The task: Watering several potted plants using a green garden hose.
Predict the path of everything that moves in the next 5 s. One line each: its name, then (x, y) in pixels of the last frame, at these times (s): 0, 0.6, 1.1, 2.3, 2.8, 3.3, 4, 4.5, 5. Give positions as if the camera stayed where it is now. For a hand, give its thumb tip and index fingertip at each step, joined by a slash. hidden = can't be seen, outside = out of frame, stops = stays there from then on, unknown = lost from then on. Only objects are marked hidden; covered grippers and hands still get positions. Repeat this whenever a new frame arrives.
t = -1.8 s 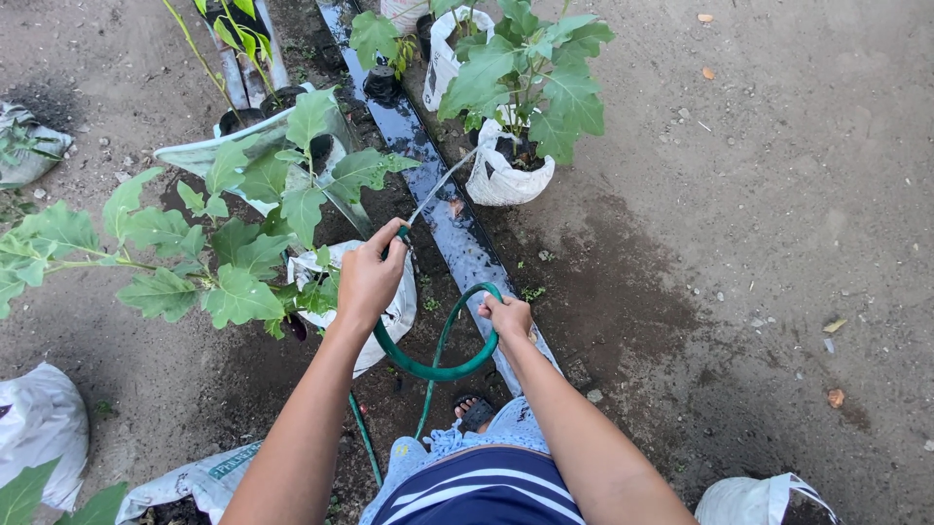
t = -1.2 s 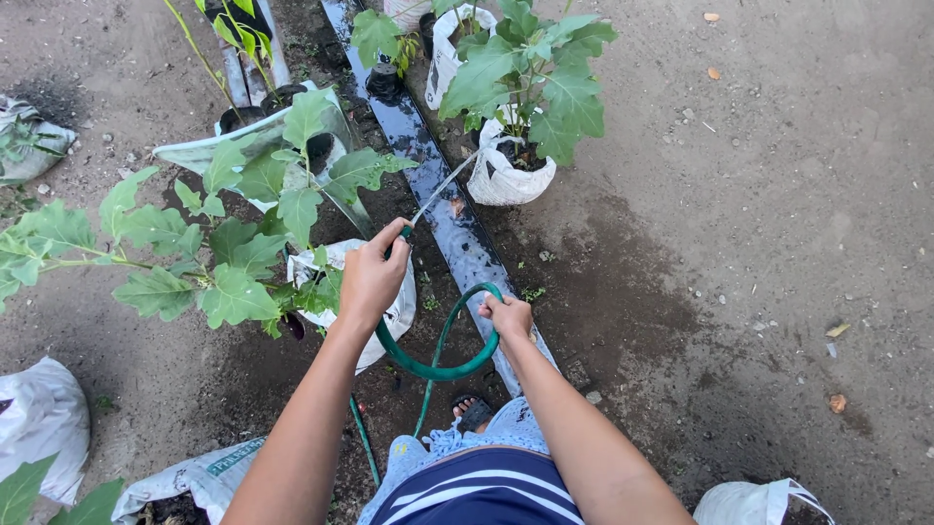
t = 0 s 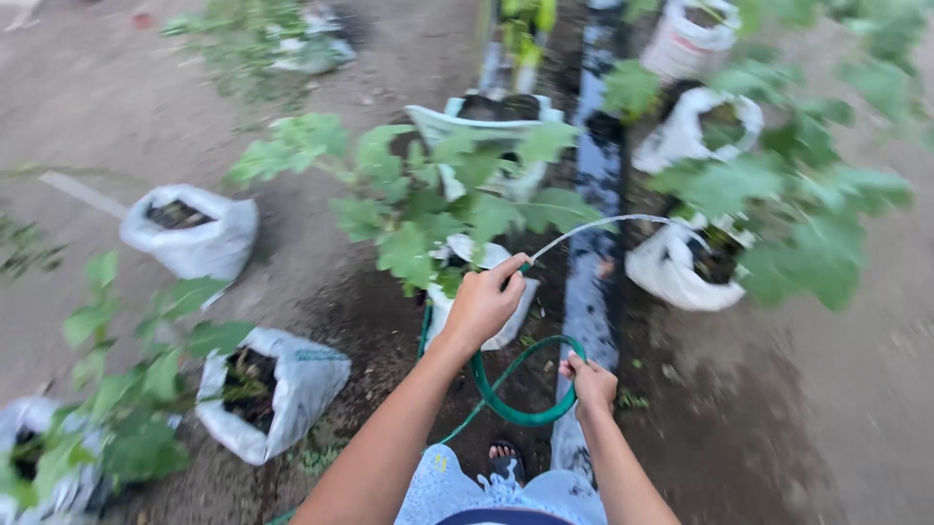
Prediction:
green garden hose: (522, 419) (180, 513) (185, 430) (194, 253) (184, 251) (185, 242) (190, 233) (187, 230) (192, 223)
left hand: (516, 275)/(521, 258) outside outside (40, 205)/(46, 207) (34, 202)/(37, 206) (43, 193)/(48, 199) (58, 200)/(60, 208) (55, 202)/(57, 209) (72, 216)/(77, 224)
right hand: (571, 353)/(568, 358) (287, 347)/(290, 349) (272, 287)/(276, 288) (275, 170)/(278, 173) (262, 180)/(265, 182) (275, 184)/(277, 187) (279, 182)/(280, 187) (273, 179)/(275, 184) (274, 156)/(273, 159)

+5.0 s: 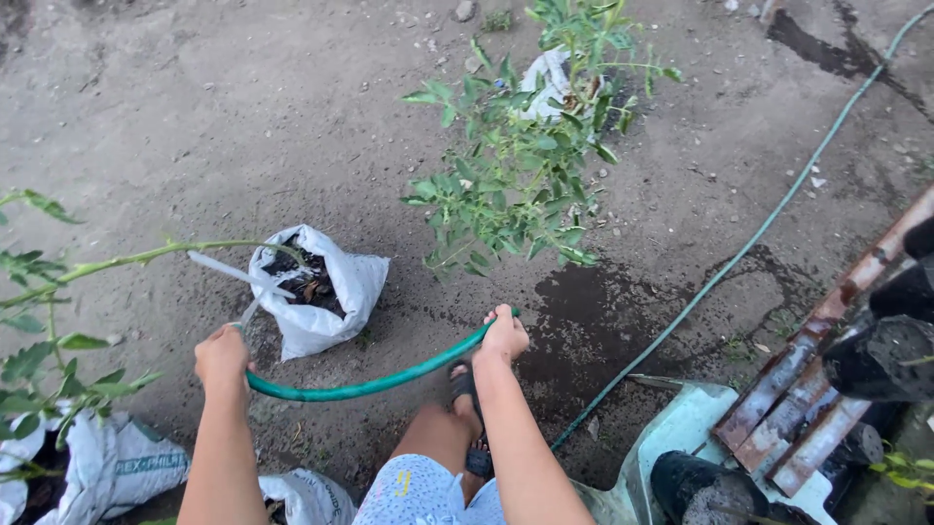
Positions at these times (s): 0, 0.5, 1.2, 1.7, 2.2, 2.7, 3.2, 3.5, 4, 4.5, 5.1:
green garden hose: (362, 388) (386, 378) (407, 370) (415, 388) (430, 415) (433, 403) (424, 404) (420, 407) stops
left hand: (233, 327)/(235, 325) (245, 331)/(247, 329) (254, 320)/(255, 315) (241, 340)/(241, 331) (246, 359)/(241, 349) (259, 355)/(250, 345) (257, 370)/(251, 359) (259, 368)/(251, 357) (263, 371)/(255, 360) (266, 375)/(259, 364) (260, 380)/(257, 368)
right hand: (500, 306)/(497, 312) (509, 301)/(508, 305) (502, 287)/(503, 296) (502, 315)/(489, 307) (488, 372)/(491, 312) (476, 339)/(493, 292) (469, 324)/(483, 280) stops

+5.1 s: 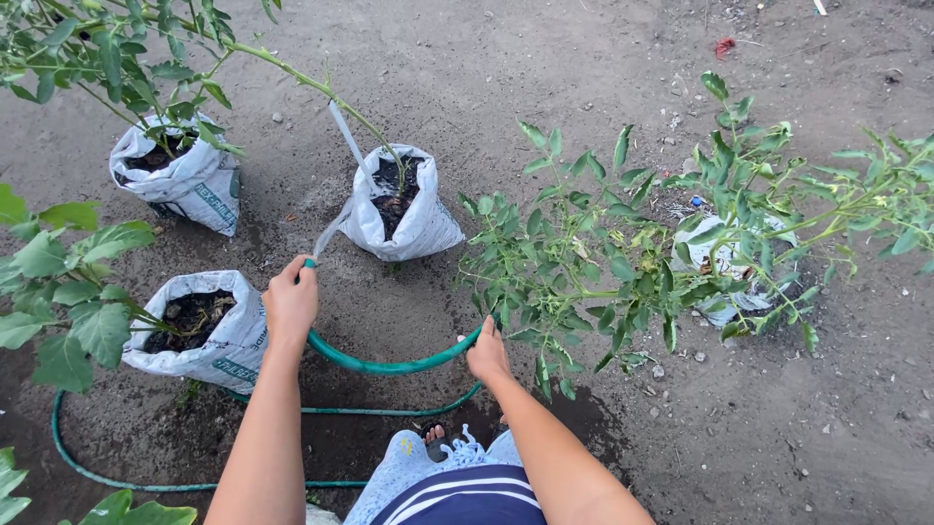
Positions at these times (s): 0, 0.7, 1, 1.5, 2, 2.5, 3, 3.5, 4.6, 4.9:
green garden hose: (382, 367) (383, 366) (383, 360) (387, 359) (390, 359) (396, 352) (481, 354) (664, 399) (703, 325) (700, 306)
left hand: (305, 266)/(308, 257) (310, 264)/(311, 254) (312, 257)/(313, 247) (321, 254)/(320, 244) (324, 253)/(325, 245) (322, 249)/(323, 241) (474, 226)/(482, 208) (755, 284)/(757, 265) (788, 210)/(775, 202) (760, 190)/(744, 183)
right hand: (461, 337)/(495, 314) (462, 336)/(497, 313) (463, 333)/(499, 310) (468, 335)/(504, 315) (470, 334)/(506, 314) (473, 326)/(501, 305) (547, 365)/(558, 356) (679, 400)/(685, 402) (702, 342)/(696, 347) (710, 313)/(705, 318)

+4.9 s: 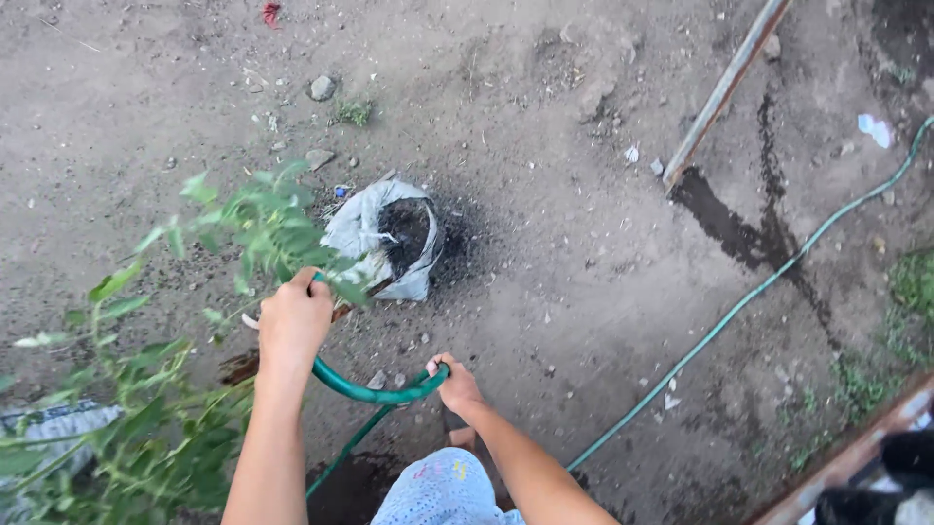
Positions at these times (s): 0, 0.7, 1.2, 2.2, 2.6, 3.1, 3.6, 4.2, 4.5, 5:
green garden hose: (371, 395) (412, 318) (376, 329) (410, 347) (402, 355) (409, 350) (413, 343) (420, 343) stops
left hand: (319, 278)/(318, 265) (320, 251)/(311, 250) (244, 343)/(235, 343) (282, 399)/(262, 412) (285, 406)/(264, 421) (295, 404)/(276, 419) (302, 386)/(282, 401) (309, 378)/(287, 388) stops
right hand: (430, 360)/(435, 360) (463, 284)/(459, 280) (429, 267)/(426, 264) (371, 303)/(359, 296) (349, 310)/(330, 300) (355, 314)/(335, 308) stops

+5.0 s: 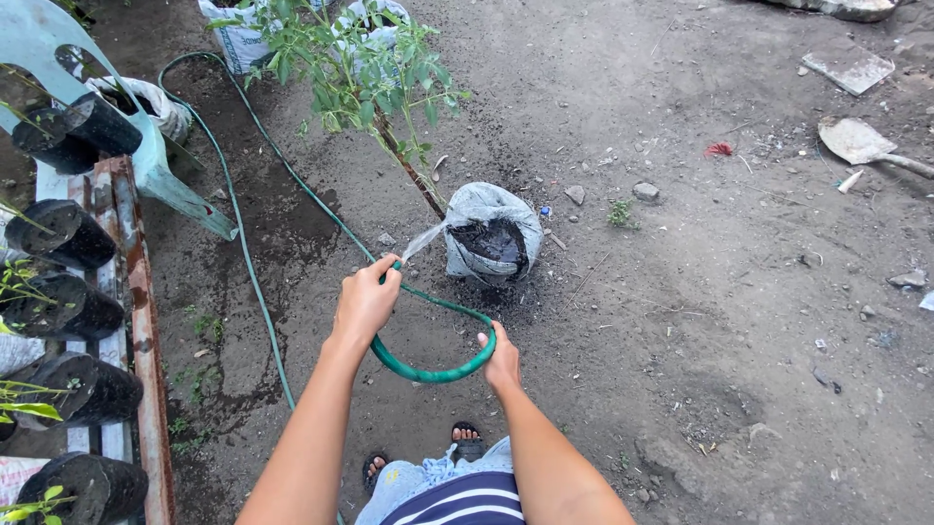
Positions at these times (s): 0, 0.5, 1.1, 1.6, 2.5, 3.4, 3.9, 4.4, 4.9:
green garden hose: (423, 376) (425, 379) (426, 383) (391, 388) outside outside outside outside outside
left hand: (392, 271)/(397, 259) (389, 275)/(394, 264) (389, 274)/(394, 261) (351, 272)/(363, 260) outside outside outside outside outside
right hand: (481, 335)/(492, 321) (480, 335)/(490, 321) (479, 336)/(492, 325) (462, 344)/(478, 335) (82, 246)/(103, 232) (60, 221)/(57, 198) (17, 224)/(10, 200) outside outside

